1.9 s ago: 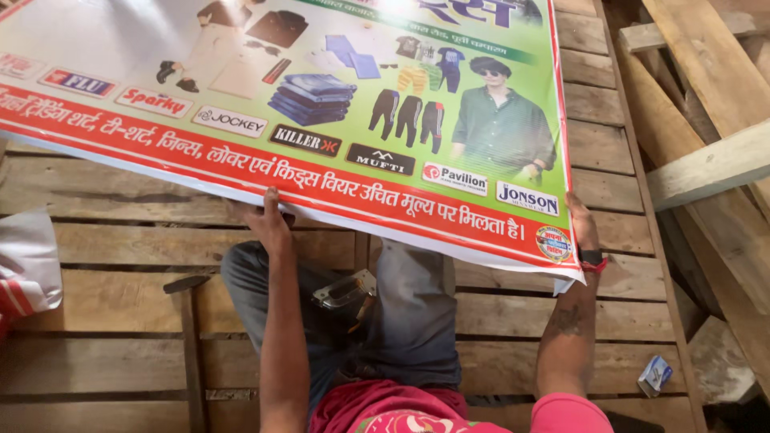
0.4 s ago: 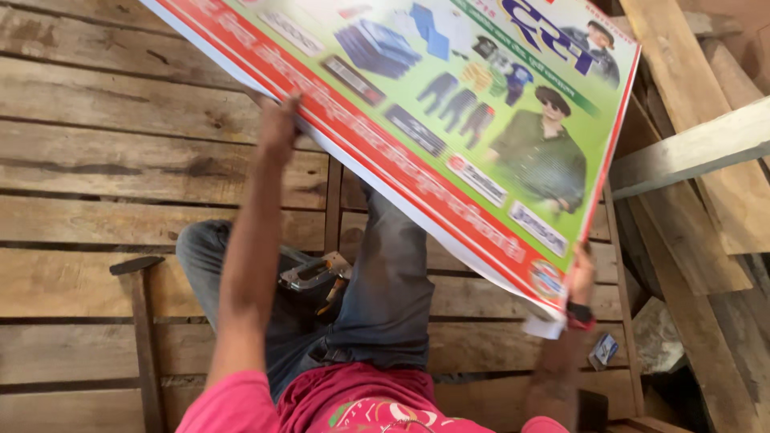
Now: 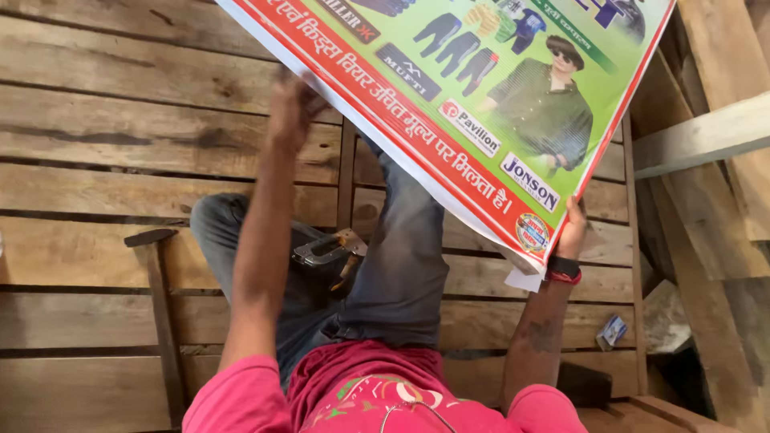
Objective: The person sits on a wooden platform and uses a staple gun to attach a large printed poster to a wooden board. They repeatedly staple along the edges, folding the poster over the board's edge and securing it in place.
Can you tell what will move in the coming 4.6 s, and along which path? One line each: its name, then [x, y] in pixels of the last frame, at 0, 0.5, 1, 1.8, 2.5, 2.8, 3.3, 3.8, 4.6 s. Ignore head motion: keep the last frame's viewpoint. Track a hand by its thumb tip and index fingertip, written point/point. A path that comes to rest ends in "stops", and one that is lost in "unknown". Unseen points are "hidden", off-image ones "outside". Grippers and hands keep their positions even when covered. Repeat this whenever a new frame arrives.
board covered with printed poster: [481, 78] [466, 119] [438, 126] [432, 137] [434, 145] [458, 142] [498, 118] [497, 70] [491, 2]
metal staple gun: [331, 254] [331, 254] [331, 254] [331, 254] [331, 254] [331, 254] [339, 243] [342, 233] [349, 216]
left hand: [304, 73]/[309, 62] [401, 185]/[401, 177] [493, 247]/[494, 266] [493, 263]/[490, 267] [498, 267]/[495, 273] [460, 265]/[463, 268] [370, 253]/[358, 240] [359, 238]/[355, 232] [376, 230]/[370, 223]
right hand: [571, 200]/[557, 185] [565, 219]/[543, 198] [560, 256]/[542, 266] [503, 267]/[504, 282] [551, 268]/[533, 278] [506, 260]/[497, 261] [417, 147]/[399, 142] [420, 134]/[416, 134] [451, 82]/[442, 82]

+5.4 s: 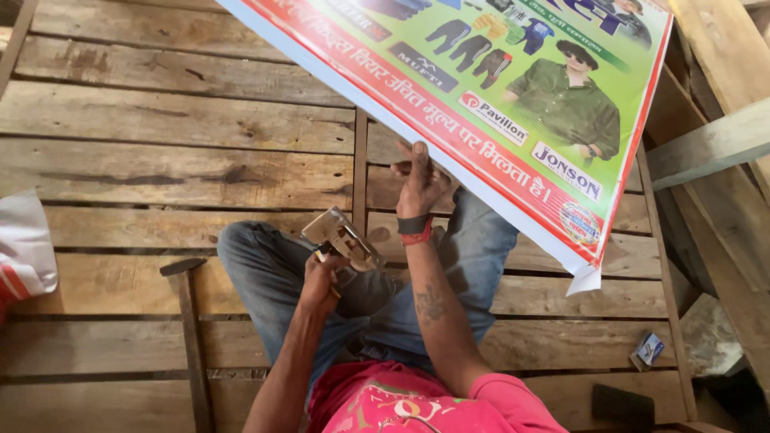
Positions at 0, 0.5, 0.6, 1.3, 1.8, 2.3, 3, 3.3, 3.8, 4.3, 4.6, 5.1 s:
board covered with printed poster: [493, 72] [496, 81] [494, 79] [487, 79] [443, 66] [450, 80] [451, 60] [465, 82] [466, 77] [467, 105] [471, 100] [450, 108]
metal staple gun: [340, 241] [381, 194] [385, 186] [386, 176] [376, 178] [365, 183] [368, 178] [380, 180] [382, 174] [342, 241] [354, 236] [363, 249]
left hand: [344, 260]/[344, 243] [384, 234]/[381, 196] [385, 233]/[380, 189] [386, 206]/[379, 188] [372, 212]/[368, 188] [357, 217]/[352, 201] [365, 211]/[367, 194] [391, 199]/[376, 195] [391, 197]/[387, 188] [353, 254]/[358, 251] [358, 263]/[367, 246] [370, 274]/[376, 260]
right hand: [420, 147]/[416, 141] [418, 156]/[417, 145] [418, 157]/[418, 146] [416, 160]/[416, 152] [403, 155]/[414, 149] [396, 160]/[408, 149] [394, 162]/[399, 152] [406, 163]/[415, 155] [412, 158]/[420, 153] [464, 191]/[454, 176] [458, 179]/[453, 165] [443, 184]/[437, 165]

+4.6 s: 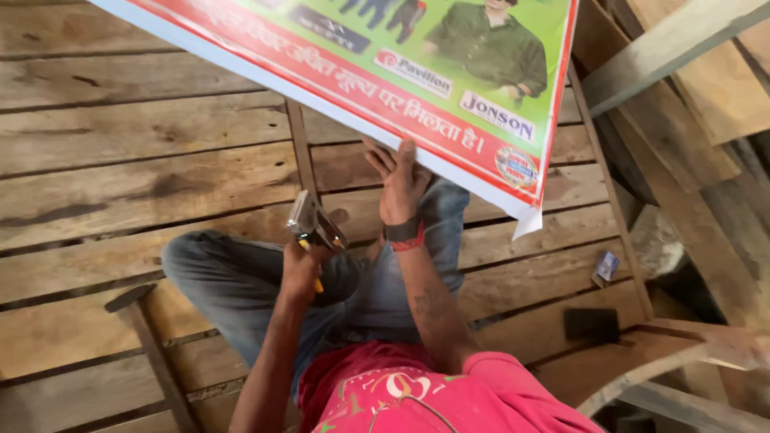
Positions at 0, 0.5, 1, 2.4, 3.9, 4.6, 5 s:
board covered with printed poster: [403, 60] [383, 73] [415, 56] [404, 76] [417, 95] [414, 79] [422, 73]
metal staple gun: [314, 225] [327, 235] [321, 236] [398, 203] [361, 227] [321, 244] [321, 244]
left hand: [325, 250]/[331, 231] [340, 258]/[343, 242] [344, 257]/[342, 243] [395, 238]/[397, 206] [368, 237]/[356, 216] [356, 194]/[337, 164] [367, 115]/[338, 107]
right hand: [406, 146]/[399, 131] [392, 154]/[382, 135] [404, 151]/[412, 134] [446, 171]/[448, 155] [441, 173]/[444, 155] [430, 169]/[446, 151] [508, 238]/[501, 237]

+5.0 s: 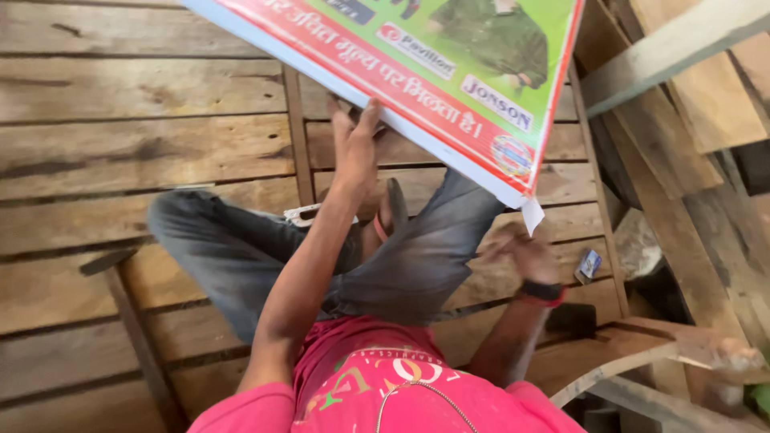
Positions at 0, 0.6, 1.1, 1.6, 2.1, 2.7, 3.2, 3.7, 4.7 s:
board covered with printed poster: [433, 60] [444, 47] [449, 68] [396, 64] [417, 53] [381, 54] [391, 63] [383, 60] [393, 75]
left hand: [374, 98]/[343, 88] [306, 43]/[258, 49] [322, 91]/[285, 81] [202, 9]/[222, 13] [282, 194]/[266, 170] [333, 220]/[299, 194] [331, 235]/[311, 205] [320, 231]/[313, 199] [338, 225]/[311, 180]
right hand: [500, 233]/[493, 232] [536, 105]/[521, 99] [562, 117]/[546, 109] [522, 104]/[507, 101] [497, 101]/[470, 102] [474, 147]/[498, 127] [362, 216]/[367, 167] [353, 210]/[347, 165] [347, 218]/[339, 185]

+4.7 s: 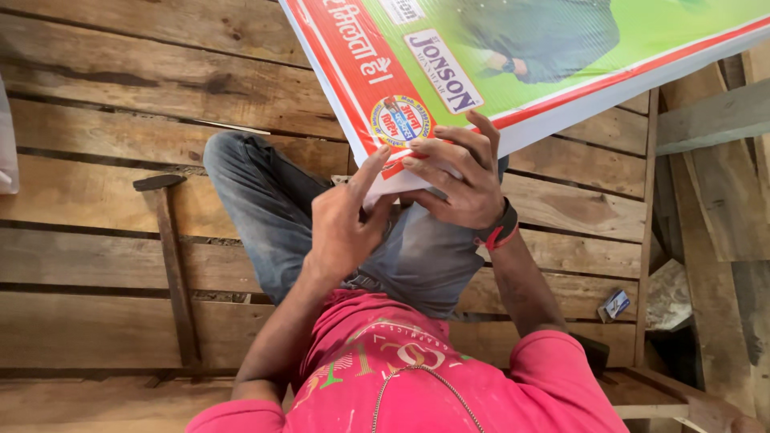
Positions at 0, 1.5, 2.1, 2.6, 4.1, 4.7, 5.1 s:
left hand: [393, 198]/[382, 148] [393, 185]/[401, 167] [387, 202]/[397, 184] [378, 193]/[387, 186] [377, 195]/[385, 176] [377, 193]/[388, 171] [373, 195]/[383, 183]
right hand: [403, 193]/[408, 160] [424, 159]/[429, 162] [410, 176]/[410, 179] [413, 170]/[413, 177] [397, 172]/[398, 176] [395, 173]/[397, 171] [397, 175]/[395, 179]

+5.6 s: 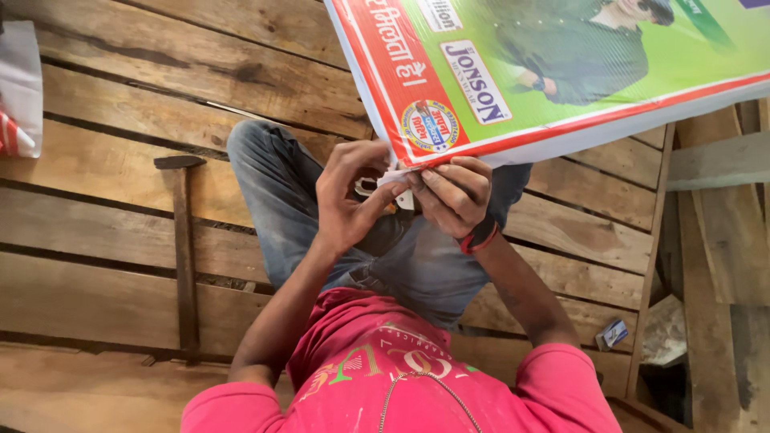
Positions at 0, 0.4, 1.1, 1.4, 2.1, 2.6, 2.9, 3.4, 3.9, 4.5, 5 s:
board covered with printed poster: [529, 66] [532, 64] [541, 48] [554, 24] [553, 27] [549, 38] [546, 42] [538, 49] [527, 57] [526, 68] [531, 69]
metal staple gun: [383, 192] [383, 192] [383, 192] [383, 192] [375, 186] [337, 138] [320, 170] [355, 169] [358, 136] [366, 141] [377, 170]
left hand: [401, 185]/[383, 148] [390, 173]/[390, 167] [398, 164]/[382, 150] [382, 154]/[387, 153] [404, 185]/[398, 160] [339, 162]/[339, 141] [309, 200]/[327, 172] [308, 203]/[360, 153] [308, 176]/[370, 145] [328, 181]/[367, 144] [333, 209]/[378, 167]
right hand: [410, 175]/[414, 180] [409, 182]/[417, 177] [394, 173]/[423, 161] [393, 161]/[418, 155] [391, 158]/[411, 156] [398, 162]/[422, 162] [403, 164]/[426, 164] [400, 171]/[426, 168] [400, 179]/[424, 175] [402, 190]/[431, 176] [412, 189]/[438, 179]

